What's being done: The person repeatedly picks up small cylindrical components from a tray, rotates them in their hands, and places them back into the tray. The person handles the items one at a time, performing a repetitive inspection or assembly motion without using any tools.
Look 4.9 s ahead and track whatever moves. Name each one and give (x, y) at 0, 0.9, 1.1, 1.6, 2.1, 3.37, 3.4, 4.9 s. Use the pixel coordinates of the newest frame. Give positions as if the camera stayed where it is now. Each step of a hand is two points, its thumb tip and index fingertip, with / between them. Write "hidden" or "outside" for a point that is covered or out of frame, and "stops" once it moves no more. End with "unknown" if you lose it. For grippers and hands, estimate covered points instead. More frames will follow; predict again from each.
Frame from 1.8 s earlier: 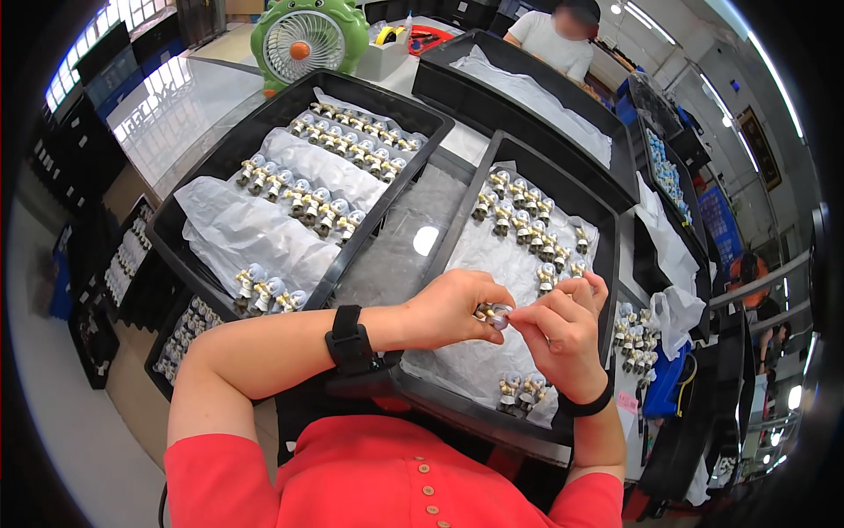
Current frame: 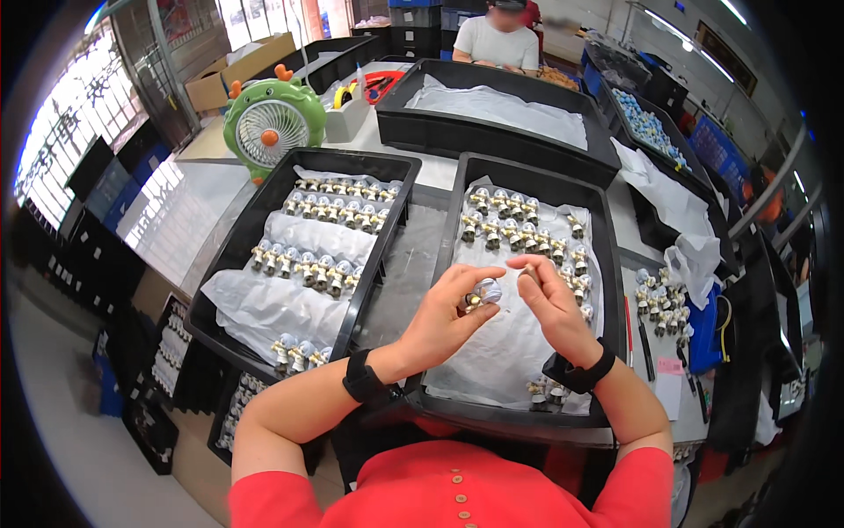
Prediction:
white and gold figurine: (483, 294) (489, 301) (486, 289) (487, 289) (484, 280) (484, 276) (483, 277) (471, 271)
left hand: (495, 309)/(503, 272) (499, 318)/(502, 270) (495, 301)/(498, 267) (472, 280)/(487, 256) (462, 266)/(480, 249) (466, 270)/(479, 251) (465, 269)/(480, 254) (453, 255)/(468, 236)
right hand: (520, 280)/(512, 271) (514, 270)/(507, 288) (573, 237)/(557, 254) (645, 257)/(632, 258) (584, 259)/(592, 227) (475, 309)/(490, 244) (475, 308)/(491, 245) (470, 309)/(494, 230)

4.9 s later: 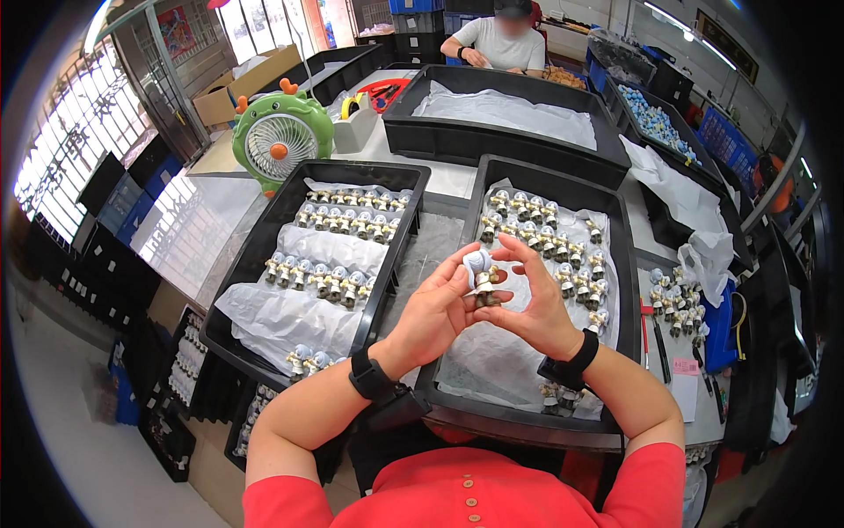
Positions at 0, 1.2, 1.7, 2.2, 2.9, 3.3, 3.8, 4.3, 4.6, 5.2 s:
white and gold figurine: (481, 279) (488, 264) (483, 269) (456, 277) (292, 327) (284, 345) (288, 351) (275, 353) stops
left hand: (462, 264)/(477, 243) (482, 290)/(470, 236) (484, 291)/(474, 238) (481, 270)/(466, 239) (292, 340)/(291, 317) (286, 350)/(281, 327) (292, 350)/(283, 330) (284, 354)/(274, 344) (398, 280)/(404, 254) (491, 432)/(501, 408)
right hand: (481, 316)/(502, 237) (507, 277)/(488, 256) (502, 282)/(484, 258) (487, 307)/(485, 257) (496, 300)/(487, 264) (495, 304)/(483, 281) (496, 301)/(485, 286) (512, 262)/(504, 253) (542, 267)/(535, 244) (559, 283)/(553, 264)

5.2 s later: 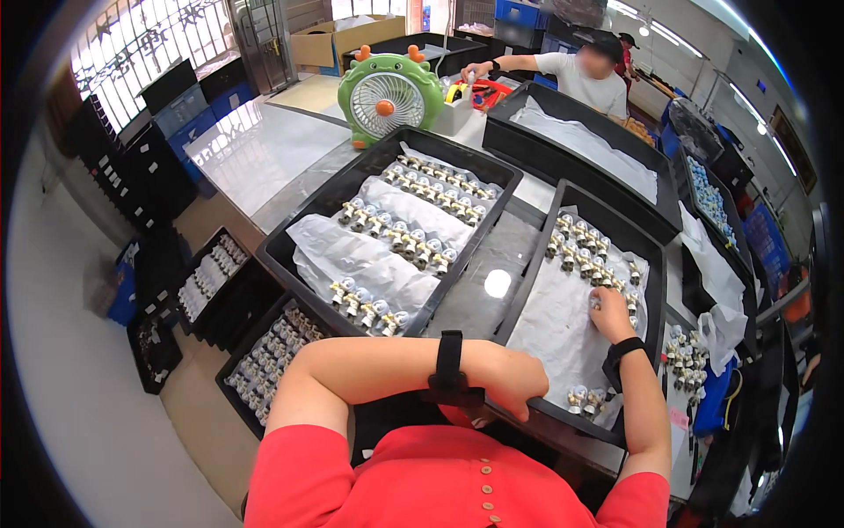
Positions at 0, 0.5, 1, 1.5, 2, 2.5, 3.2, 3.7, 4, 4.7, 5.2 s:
white and gold figurine: (596, 302) (585, 274) (570, 282) stops
left hand: (520, 414)/(530, 396) (577, 301)/(581, 289) (568, 295)/(570, 260) (557, 275)/(566, 262) (562, 269)/(574, 260) (560, 269)/(574, 256) (558, 267)/(563, 256) (555, 270)/(563, 264) stops
right hand: (594, 309)/(593, 291) (577, 288)/(584, 258) (562, 296)/(580, 259) (548, 316)/(571, 257) (549, 311)/(580, 259) (548, 313)/(590, 252) (549, 312)/(583, 249) (552, 313)/(591, 255) unknown

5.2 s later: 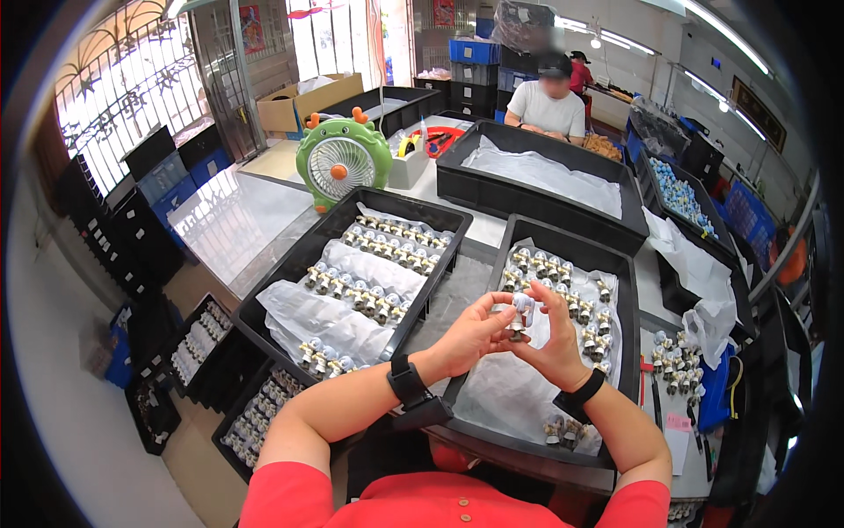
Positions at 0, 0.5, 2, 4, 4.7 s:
left hand: (510, 307)/(516, 302) (512, 308)/(517, 298) (525, 325)/(522, 303) (526, 335)/(522, 308) (510, 304)/(535, 299)
right hand: (513, 342)/(535, 285) (514, 338)/(535, 280) (516, 343)/(539, 283) (504, 357)/(527, 296) (511, 354)/(546, 282)

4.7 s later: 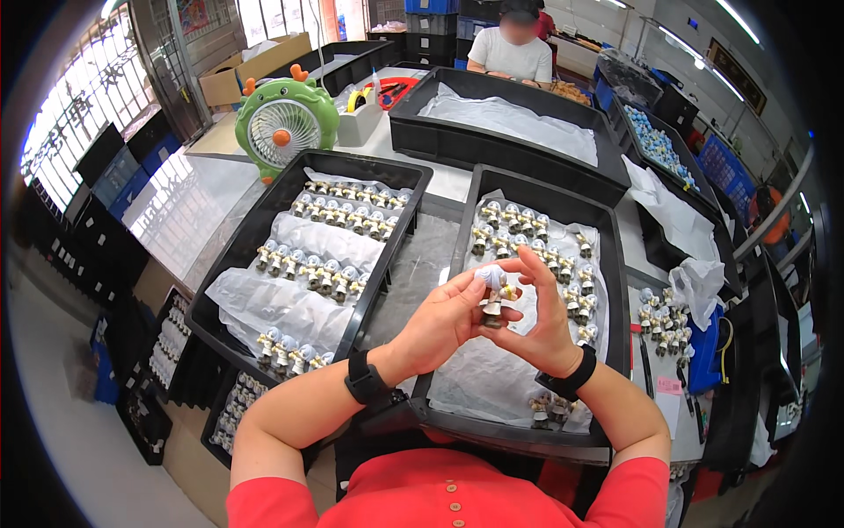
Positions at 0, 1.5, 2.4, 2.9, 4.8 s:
left hand: (482, 275)/(510, 265) (489, 288)/(506, 270) (496, 310)/(492, 258) (498, 307)/(492, 255) (504, 318)/(491, 266)
right hand: (487, 329)/(524, 246) (486, 325)/(505, 266) (491, 316)/(503, 268) (508, 285)/(493, 264) (517, 277)/(497, 269)

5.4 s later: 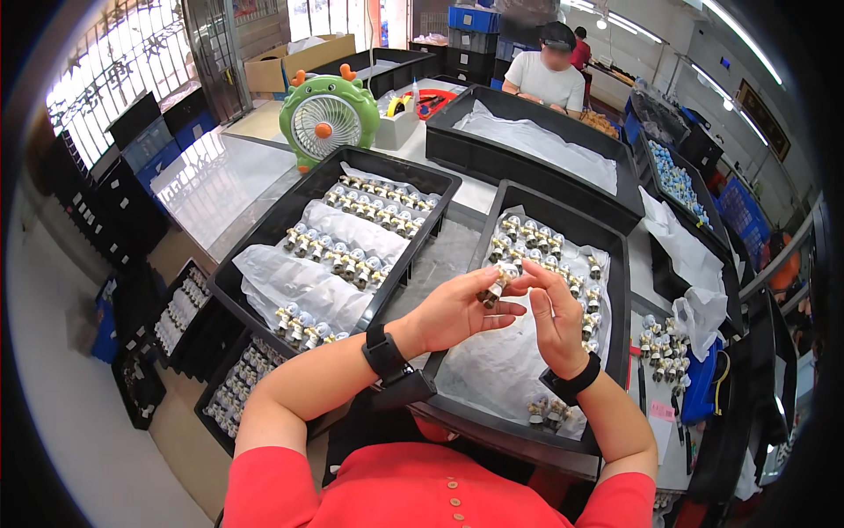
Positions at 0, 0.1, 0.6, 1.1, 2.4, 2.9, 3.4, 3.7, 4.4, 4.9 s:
white and gold figurine: (498, 282) (487, 288) (304, 258) (278, 297) hidden (272, 306) stops
white and gold figurine: (575, 315) (575, 315) (575, 315) (575, 315) (575, 315) (575, 315) (575, 312) (575, 309) (500, 276) (509, 277)
left hand: (496, 265)/(516, 279) (496, 267)/(515, 277) (318, 265)/(312, 257) (285, 294)/(292, 285) (349, 263)/(356, 245) (512, 354)/(519, 345) (516, 336)/(521, 325) (513, 329)/(519, 320) (510, 310)/(510, 257) (501, 312)/(511, 263)
right hand: (531, 291)/(526, 264) (524, 294)/(519, 264) (517, 302)/(513, 274) (506, 311)/(497, 297) (541, 278)/(536, 270) (569, 334)/(574, 304) (585, 326)/(588, 302) (579, 329)/(582, 298) (502, 318)/(524, 264) (500, 320)/(529, 264)

